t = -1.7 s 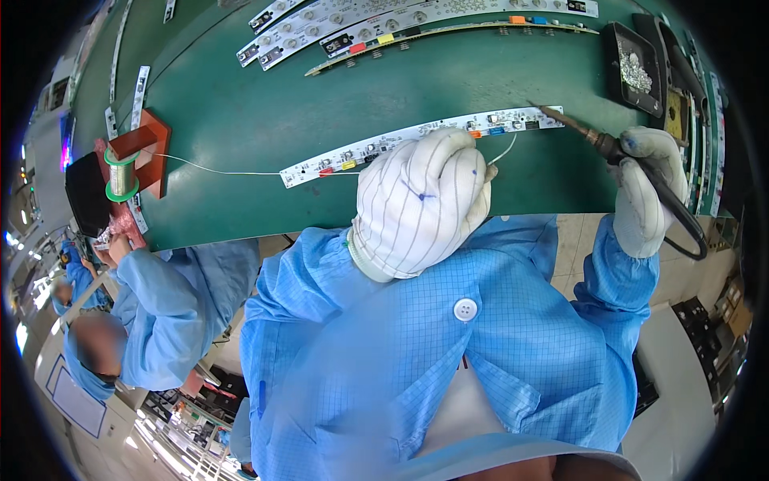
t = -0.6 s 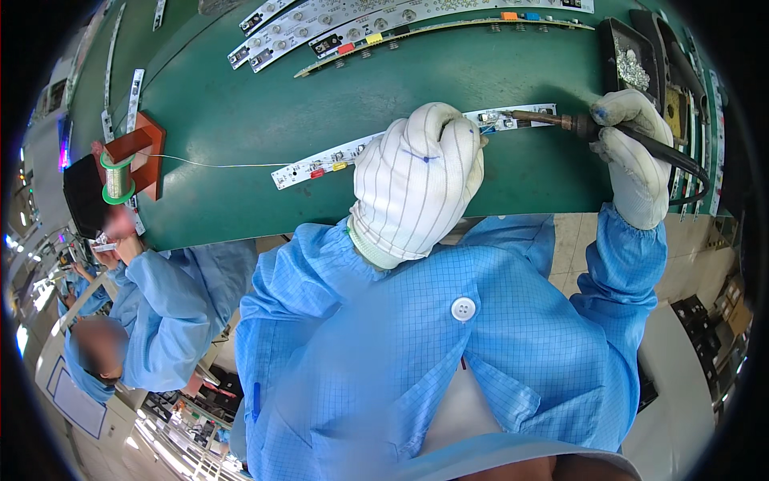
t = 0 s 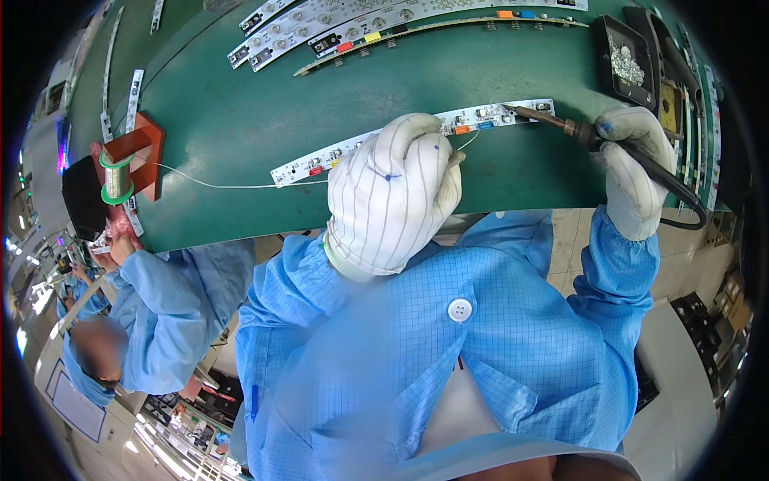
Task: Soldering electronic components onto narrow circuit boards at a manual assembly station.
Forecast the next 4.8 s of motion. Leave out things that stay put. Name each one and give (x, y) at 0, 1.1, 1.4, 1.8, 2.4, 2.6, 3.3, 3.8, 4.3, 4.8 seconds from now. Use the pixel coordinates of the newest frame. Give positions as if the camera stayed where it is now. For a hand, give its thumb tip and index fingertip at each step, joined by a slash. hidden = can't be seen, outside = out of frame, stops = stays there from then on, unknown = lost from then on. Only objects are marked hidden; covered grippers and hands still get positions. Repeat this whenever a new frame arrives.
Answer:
soldering iron: (595, 136) (521, 174) (637, 141) (624, 146) (557, 179) (596, 129) (583, 96) (632, 108) (635, 115) (633, 118)
solder wire: (270, 186) (229, 225) (209, 228) (202, 234) (218, 234) (186, 260) (180, 219) (178, 209) (181, 209) (174, 216)
narrow white circuit board: (408, 127) (415, 121) (415, 122) (415, 122) (415, 122) (415, 122) (404, 119) (417, 111) (414, 110) (410, 113)
left hand: (444, 159)/(443, 141) (366, 170)/(360, 165) (323, 174)/(314, 169) (297, 176)/(288, 169) (360, 170)/(351, 165) (269, 189)/(260, 183) (256, 155)/(243, 169) (240, 153)/(218, 159) (245, 150)/(219, 140) (246, 163)/(214, 155)
right hand: (609, 143)/(605, 124) (519, 180)/(530, 167) (637, 157)/(647, 144) (625, 161)/(635, 150) (561, 188)/(571, 163) (580, 133)/(586, 110) (556, 110)/(570, 96) (595, 128)/(626, 109) (590, 137)/(625, 120) (591, 143)/(626, 124)

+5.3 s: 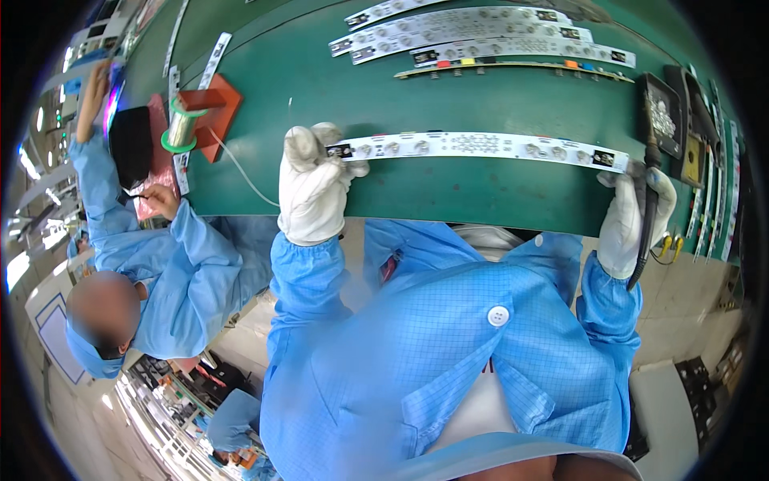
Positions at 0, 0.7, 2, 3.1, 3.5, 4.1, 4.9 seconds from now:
soldering iron: (652, 166) (649, 171) (641, 154) (653, 179) (645, 176) (661, 172) (644, 174)
solder wire: (255, 190) (240, 197) (299, 56) (259, 216) (284, 208) (328, 179) (380, 159)
narrow white circuit board: (481, 144) (477, 148) outside hidden hidden hidden outside
left hand: (337, 164)/(306, 151) (328, 180)/(300, 169) outside (407, 248)/(387, 235) (454, 224)/(459, 211) (481, 208)/(485, 201) (549, 184)/(557, 179)
right hand: (622, 181)/(649, 170) (623, 182)/(647, 169) (615, 171)/(626, 158) (636, 177)/(651, 168) (631, 177)/(645, 168) (654, 182)/(670, 173) (651, 172)/(647, 158)

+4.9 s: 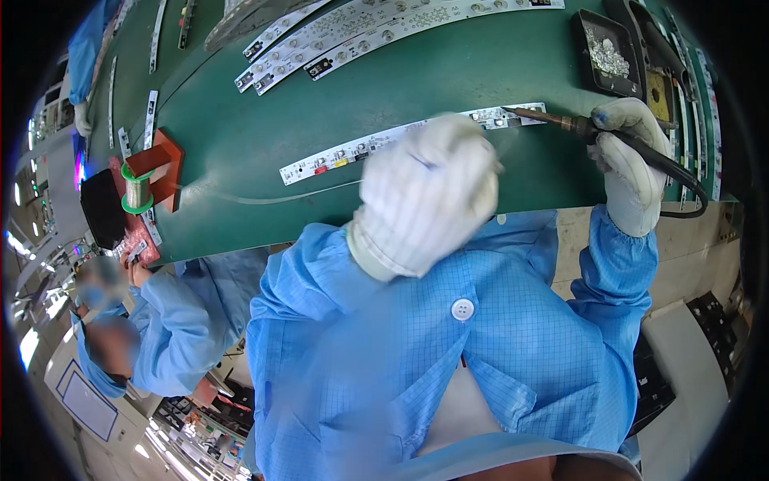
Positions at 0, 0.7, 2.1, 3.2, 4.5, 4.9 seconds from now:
soldering iron: (597, 132) (582, 130) (644, 121) (602, 109) (600, 119) (596, 120)
solder wire: (282, 200) (277, 208) (219, 256) (207, 240) (198, 269) (196, 271)
narrow white circuit board: (411, 130) (409, 133) (415, 127) (410, 120) (379, 155) (378, 159)
left hand: (477, 172)/(483, 166) (461, 145)/(453, 134) (309, 179)/(309, 172) (260, 168)/(240, 166) (262, 214)/(240, 212) (265, 218)/(242, 217)
right hand: (605, 128)/(598, 112) (593, 131)/(583, 113) (637, 126)/(645, 112) (567, 132)/(595, 110) (571, 125)/(588, 100) (571, 127)/(586, 100)

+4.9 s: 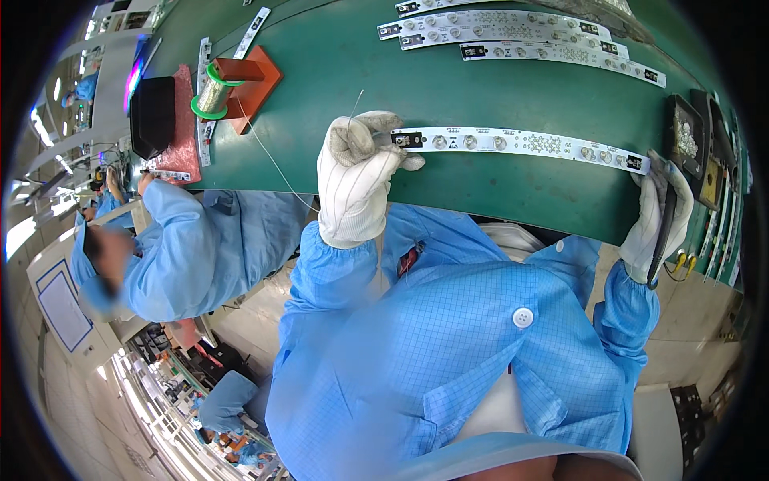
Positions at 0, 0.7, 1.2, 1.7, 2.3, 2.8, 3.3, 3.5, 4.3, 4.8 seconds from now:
soldering iron: (670, 180) (664, 182) (664, 169) (667, 168) (677, 192) (669, 192) (666, 192) (668, 195) (640, 158) (577, 148)
solder wire: (286, 180) (228, 172) (373, 34) (260, 135) (267, 175) (297, 221) (306, 217) (306, 214) (305, 192) (299, 193)
narrow white circuit board: (529, 143) (311, 156) outside outside hidden hidden hidden hidden hidden hidden
narrow white circuit board: (570, 54) (570, 54) (570, 54) (570, 54) (536, 116) (521, 141) (521, 141) (521, 141) (528, 134) (522, 137)
left hand: (394, 153)/(364, 144) (158, 198)/(154, 187) outside (442, 41)/(432, 31) (432, 139)/(433, 131) (467, 234)/(448, 225) (490, 216)/(496, 193) (490, 215)/(497, 193) (473, 159)/(470, 153) (462, 152)/(458, 147)
right hand: (651, 179)/(668, 163) (645, 192)/(651, 177) (648, 182)/(653, 164) (650, 181)/(656, 165) (665, 188)/(677, 178) (656, 190)/(669, 182) (654, 189)/(666, 180) (657, 191)/(669, 182) (636, 175)/(647, 150) (585, 163)/(581, 140)

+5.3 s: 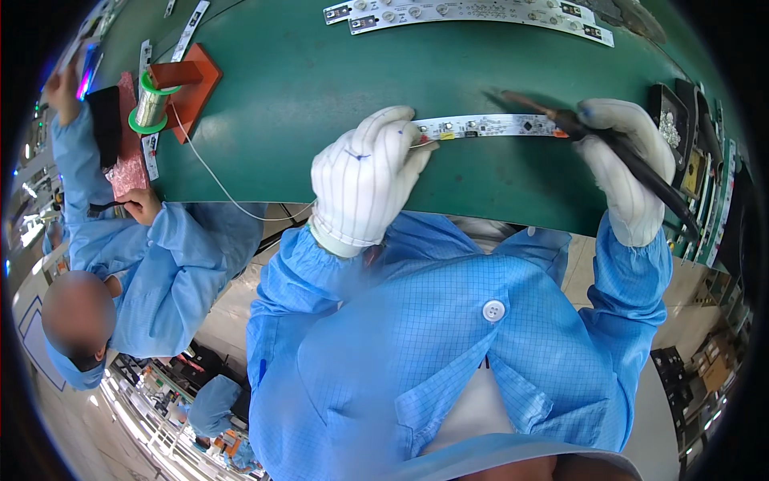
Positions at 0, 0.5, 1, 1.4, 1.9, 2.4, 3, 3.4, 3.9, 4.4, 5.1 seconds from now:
soldering iron: (583, 129) (680, 190) (640, 171) (620, 158) (617, 155) (617, 156) (661, 181) (682, 178) (632, 136) (654, 138) (661, 142)
solder wire: (240, 208) (232, 201) (307, 176) (311, 176) (308, 177) (313, 175) (305, 182) (242, 180) (238, 177) (237, 155) (243, 146)
narrow white circuit board: (493, 124) (480, 124) (474, 123) (469, 124) (464, 124) (464, 125) (475, 115) (475, 115) (490, 112) (507, 106) (515, 103)
left hand: (420, 148)/(406, 137) (379, 142)/(377, 131) (507, 150)/(510, 141) (504, 139)/(510, 131) (511, 140)/(509, 130) (514, 142)/(514, 129) (497, 139)/(498, 126) (352, 117)/(352, 114) (339, 108)/(324, 122) (320, 99)/(301, 97) (329, 97)/(309, 93)
right hand: (595, 148)/(589, 118) (680, 201)/(691, 197) (649, 184)/(649, 165) (625, 167)/(628, 149) (626, 156)/(621, 145) (626, 157)/(624, 144) (663, 189)/(670, 173) (677, 185)/(685, 179) (618, 135)/(626, 125) (633, 151)/(648, 133) (632, 158)/(658, 138)

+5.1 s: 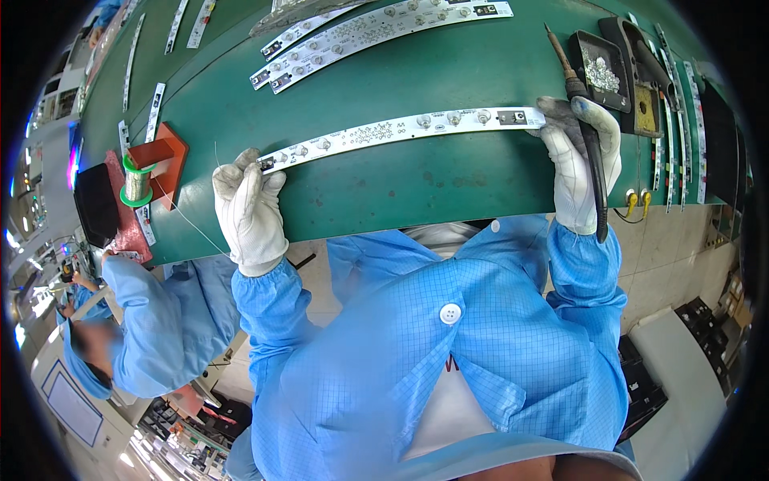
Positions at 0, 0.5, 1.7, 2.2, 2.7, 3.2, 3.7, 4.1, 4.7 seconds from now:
soldering iron: (579, 102) (579, 106) (557, 118) (572, 123) (575, 120) (601, 130) (573, 122) (572, 130) (571, 131)
solder wire: (198, 230) (200, 247) (139, 246) (197, 130) (144, 259) (162, 269) (172, 270) (181, 285) (224, 270)
narrow white circuit board: (399, 129) (387, 132) (300, 213) (155, 3) outside outside outside hidden hidden
narrow white circuit board: (387, 29) (387, 29) (387, 29) (387, 29) (387, 29) (393, 66) (414, 145) (430, 140) (432, 143)
left hand: (253, 171)/(238, 171) (261, 184)/(237, 181) (183, 239)/(175, 240) (122, 64)/(122, 64) (214, 81)/(203, 81) (294, 165)/(289, 163) (287, 183)/(283, 182) (243, 221)/(243, 221) (400, 222)/(381, 217)
right hand: (550, 133)/(575, 100) (548, 121)/(571, 91) (536, 140)/(544, 107) (548, 136)/(553, 110) (549, 138)/(554, 110) (580, 118)/(592, 97) (550, 109)/(564, 88) (549, 121)/(561, 96) (548, 122)/(564, 99)

